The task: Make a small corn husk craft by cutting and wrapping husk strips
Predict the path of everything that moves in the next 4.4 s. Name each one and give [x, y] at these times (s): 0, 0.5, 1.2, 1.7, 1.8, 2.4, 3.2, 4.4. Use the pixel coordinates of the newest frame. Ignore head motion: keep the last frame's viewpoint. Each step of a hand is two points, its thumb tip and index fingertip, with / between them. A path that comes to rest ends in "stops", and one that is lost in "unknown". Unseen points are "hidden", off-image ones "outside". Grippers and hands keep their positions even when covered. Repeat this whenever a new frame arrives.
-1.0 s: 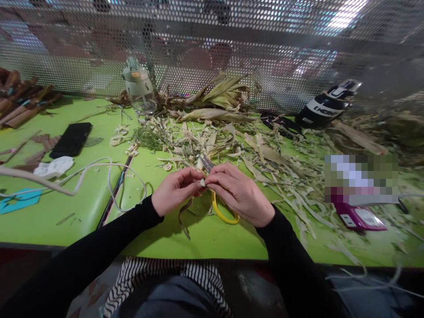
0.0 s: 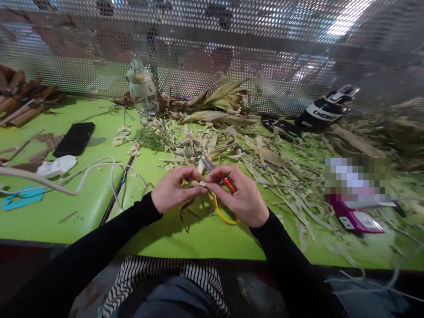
woven corn husk strip craft: [202, 184] [202, 185] [205, 168] [203, 169] [204, 170] [205, 177] [207, 192] [198, 166]
left hand: [208, 189]/[201, 185] [210, 189]/[208, 181] [204, 171]/[203, 165] [201, 170]/[201, 162] [201, 170]/[203, 164] [208, 184]/[202, 178] [212, 198]/[207, 199] [196, 165]/[201, 161]
right hand: [210, 184]/[210, 175] [208, 182]/[209, 177] [212, 177]/[211, 176] [194, 190]/[198, 195] [192, 195]/[197, 201] [211, 174]/[216, 190] [209, 180]/[205, 176] [207, 179]/[209, 187]

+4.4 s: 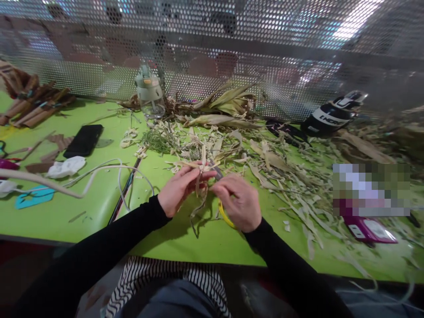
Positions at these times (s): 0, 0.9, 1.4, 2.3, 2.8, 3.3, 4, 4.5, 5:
woven corn husk strip craft: [204, 170] [203, 173] [210, 187] [214, 199] [207, 175] [205, 175] [205, 175] [207, 180] [209, 178]
left hand: [202, 169]/[207, 164] [205, 172]/[211, 172] [215, 194]/[207, 197] [217, 205]/[213, 208] [208, 175]/[213, 173] [206, 175]/[210, 175] [210, 178]/[211, 172] [207, 184]/[207, 178] [208, 185]/[208, 172]
right hand: [213, 183]/[215, 191] [216, 176]/[217, 177] [221, 178]/[221, 191] [216, 182]/[218, 190] [240, 164]/[223, 169] [218, 178]/[215, 178] [208, 190]/[203, 189] [213, 181]/[214, 182] [215, 180]/[216, 180]

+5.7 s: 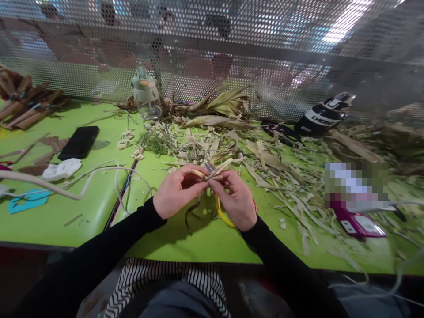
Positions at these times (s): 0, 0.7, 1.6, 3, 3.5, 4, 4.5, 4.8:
woven corn husk strip craft: [207, 178] [206, 181] [208, 176] [205, 190] [208, 197] [204, 191] [206, 189] [208, 186]
left hand: [210, 184]/[209, 178] [210, 192]/[206, 189] [207, 178]/[201, 178] [213, 189]/[209, 192] [209, 202]/[211, 194] [208, 200]/[208, 185] [212, 182]/[206, 183] [209, 189]/[206, 183]
right hand: [211, 181]/[211, 183] [209, 182]/[209, 177] [213, 179]/[214, 173] [212, 189]/[207, 187] [218, 195]/[213, 197] [213, 190]/[211, 191] [215, 188]/[212, 189] [217, 187]/[213, 187]

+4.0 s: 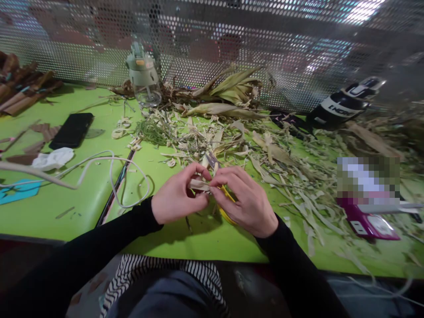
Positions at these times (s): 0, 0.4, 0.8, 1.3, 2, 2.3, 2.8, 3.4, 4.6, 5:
woven corn husk strip craft: [204, 187] [206, 185] [209, 181] [209, 178] [211, 182] [208, 183] [213, 186] [211, 183] [208, 171] [207, 175]
left hand: [209, 197]/[209, 180] [213, 178]/[207, 178] [210, 185]/[206, 178] [211, 183]/[207, 175] [211, 181]/[206, 174] [212, 177]/[204, 179] [217, 186]/[209, 186] [212, 189]/[209, 184] [208, 180]/[205, 174] [208, 182]/[212, 166]
right hand: [214, 186]/[212, 187] [216, 184]/[213, 185] [219, 182]/[215, 183] [217, 180]/[213, 181] [216, 180]/[215, 180] [214, 182]/[213, 182] [218, 183]/[217, 186] [219, 185]/[216, 188] [211, 181]/[210, 172] [213, 179]/[213, 177]

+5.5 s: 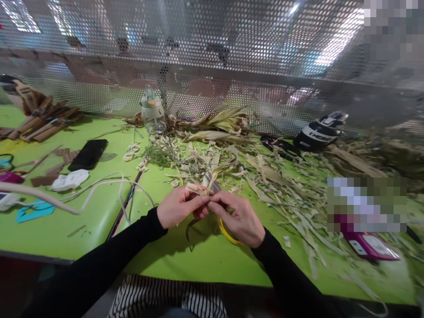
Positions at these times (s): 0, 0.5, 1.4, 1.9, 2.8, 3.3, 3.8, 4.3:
woven corn husk strip craft: [206, 193] [211, 201] [204, 183] [205, 184] [201, 187] [206, 197] [210, 199] [211, 205]
left hand: [212, 195]/[213, 198] [220, 207]/[214, 217] [206, 186]/[215, 190] [207, 188]/[216, 181] [203, 186]/[207, 186] [212, 202]/[209, 201] [218, 203]/[215, 207] [221, 213]/[219, 218]
right hand: [210, 202]/[209, 210] [216, 193]/[216, 200] [218, 189]/[219, 194] [204, 196]/[205, 204] [216, 196]/[216, 195] [216, 196]/[222, 211] [215, 194]/[211, 201] [211, 198]/[212, 202]

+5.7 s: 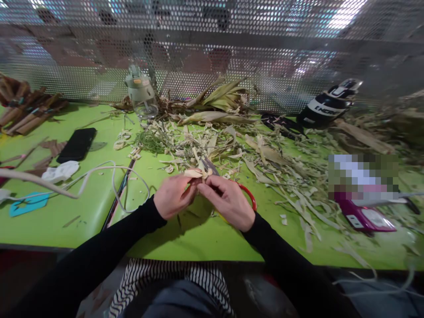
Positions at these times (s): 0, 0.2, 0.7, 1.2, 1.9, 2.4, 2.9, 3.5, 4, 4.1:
left hand: [200, 182]/[204, 181] [201, 185]/[202, 182] [203, 179]/[207, 168] [204, 175]/[202, 171] [203, 175]/[199, 168] [199, 179]/[201, 175] [198, 169]/[197, 165] [201, 168]/[201, 164] [200, 169]/[204, 160] [196, 163]/[203, 159]
right hand: [199, 186]/[211, 197] [203, 187]/[216, 202] [205, 182]/[209, 193] [196, 187]/[198, 197] [203, 170]/[204, 171] [207, 171]/[209, 173] [208, 169]/[211, 169] [196, 181]/[200, 193] [212, 168]/[211, 175] [211, 169]/[209, 175]

